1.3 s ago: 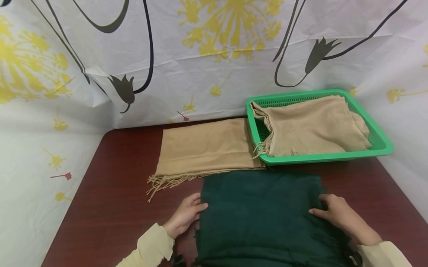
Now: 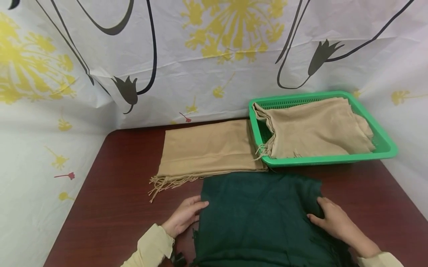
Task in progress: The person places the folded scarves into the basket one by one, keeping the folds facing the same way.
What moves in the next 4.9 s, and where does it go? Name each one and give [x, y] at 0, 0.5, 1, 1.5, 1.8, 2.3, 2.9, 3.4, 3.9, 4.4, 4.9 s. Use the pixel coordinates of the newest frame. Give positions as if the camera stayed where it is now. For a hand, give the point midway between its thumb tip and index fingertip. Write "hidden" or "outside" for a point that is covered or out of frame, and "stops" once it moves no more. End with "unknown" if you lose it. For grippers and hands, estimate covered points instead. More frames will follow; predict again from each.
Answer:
dark green folded scarf: [264, 220] [265, 220] [265, 220] [266, 221] [267, 221] [267, 220] [263, 218] [260, 216] [259, 216] [262, 212] [272, 200]
left hand: [210, 199] [211, 200] [216, 200] [216, 199] [215, 198] [215, 198] [208, 199] [200, 199] [196, 201] [197, 197] [204, 183]
right hand: [315, 207] [313, 201] [314, 212] [321, 211] [325, 209] [330, 208] [328, 207] [327, 206] [331, 205] [335, 197] [348, 180]

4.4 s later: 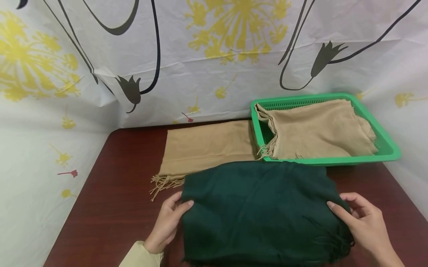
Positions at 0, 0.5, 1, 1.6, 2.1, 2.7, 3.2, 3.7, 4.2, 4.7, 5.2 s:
dark green folded scarf: [263, 212] [274, 201] [287, 188] [304, 176] [316, 168] [323, 155] [324, 141] [327, 135] [326, 128] [327, 118] [324, 119]
left hand: [198, 197] [206, 183] [219, 173] [239, 160] [253, 147] [256, 133] [259, 119] [261, 113] [261, 109] [261, 99] [262, 97]
right hand: [336, 199] [350, 182] [362, 168] [383, 157] [397, 149] [408, 132] [402, 115] [402, 106] [405, 99] [404, 88] [398, 87]

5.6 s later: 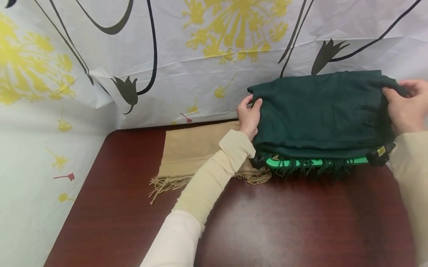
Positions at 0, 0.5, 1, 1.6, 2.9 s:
dark green folded scarf: [321, 117] [317, 122] [315, 125] [317, 127] [318, 130]
left hand: [264, 95] [266, 102] [267, 107] [271, 111] [277, 116]
right hand: [395, 86] [380, 93] [375, 95] [369, 97] [365, 106]

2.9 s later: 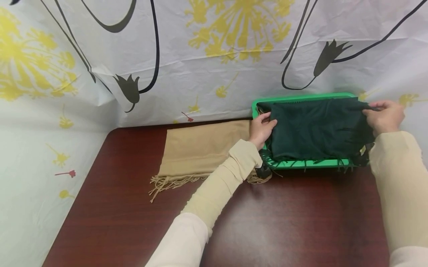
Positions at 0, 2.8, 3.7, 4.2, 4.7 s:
left hand: [278, 116] [273, 115] [261, 125] [253, 133] [248, 141]
right hand: [367, 108] [372, 114] [362, 112] [339, 121] [318, 133]

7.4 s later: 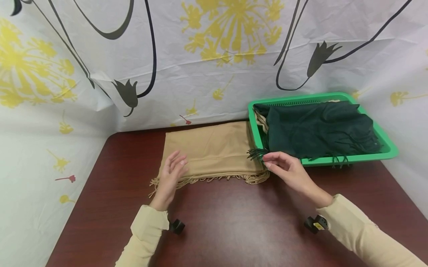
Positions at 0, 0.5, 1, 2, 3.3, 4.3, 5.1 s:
left hand: [185, 156] [181, 160] [178, 165] [171, 168] [163, 168] [166, 168] [168, 166]
right hand: [269, 162] [262, 172] [257, 178] [257, 180] [264, 178] [267, 176] [265, 172]

